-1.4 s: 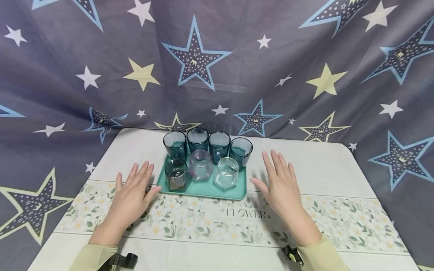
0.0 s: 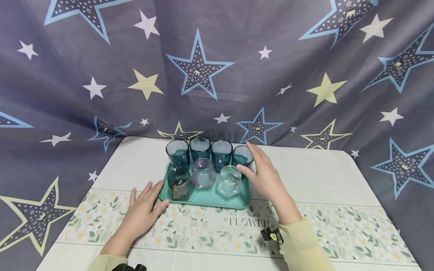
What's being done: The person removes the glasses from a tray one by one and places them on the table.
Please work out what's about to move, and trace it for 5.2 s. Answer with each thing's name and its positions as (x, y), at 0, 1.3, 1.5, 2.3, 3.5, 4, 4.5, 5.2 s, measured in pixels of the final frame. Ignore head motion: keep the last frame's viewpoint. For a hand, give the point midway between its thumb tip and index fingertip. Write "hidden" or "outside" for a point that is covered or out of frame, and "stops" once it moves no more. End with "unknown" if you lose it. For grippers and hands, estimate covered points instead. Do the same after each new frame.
tall blue glass: (242, 158) (242, 158) (242, 158) (243, 159) (250, 155) stops
right hand: (239, 153) (238, 154) (238, 153) (239, 153) (247, 147) (248, 147) unknown

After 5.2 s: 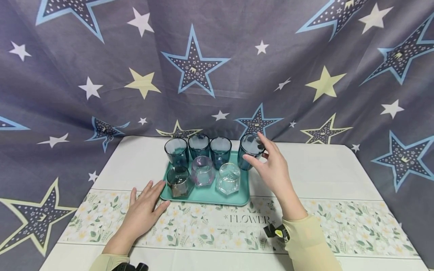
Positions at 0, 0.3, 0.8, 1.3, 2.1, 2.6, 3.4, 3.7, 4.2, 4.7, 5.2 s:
tall blue glass: (250, 151) (250, 152) (252, 152) (260, 151) (263, 153) stops
right hand: (247, 143) (247, 143) (250, 143) (258, 142) (261, 145) (262, 146) (263, 146) (259, 142) (249, 140) (228, 148) (228, 147)

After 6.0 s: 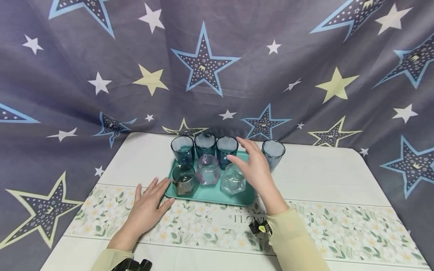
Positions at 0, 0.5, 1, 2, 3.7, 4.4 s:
tall blue glass: (227, 151) (227, 151) (227, 151) (227, 151) (240, 145) (248, 147)
right hand: (228, 146) (226, 147) (226, 148) (221, 143) (236, 139) (245, 141)

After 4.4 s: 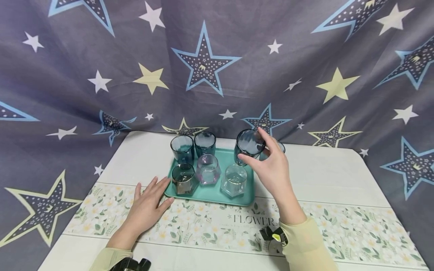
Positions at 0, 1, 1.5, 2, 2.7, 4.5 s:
tall blue glass: (248, 147) (258, 146) (276, 149) (292, 154) (305, 153) (301, 156)
right hand: (245, 141) (256, 140) (273, 143) (289, 145) (305, 143) (298, 145)

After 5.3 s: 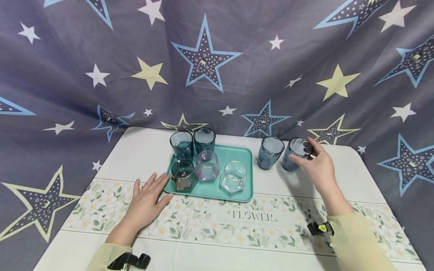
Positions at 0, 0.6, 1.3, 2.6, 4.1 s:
right hand: (295, 145) (292, 146) (293, 145) (274, 146) (264, 151)

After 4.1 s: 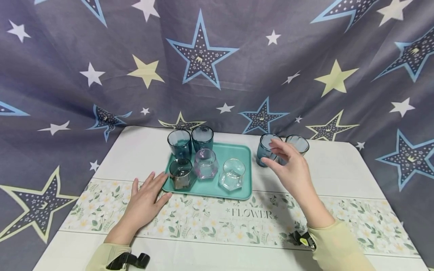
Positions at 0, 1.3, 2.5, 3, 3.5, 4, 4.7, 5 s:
right hand: (262, 149) (204, 139) (195, 141) (199, 141) (200, 138) (199, 135) stops

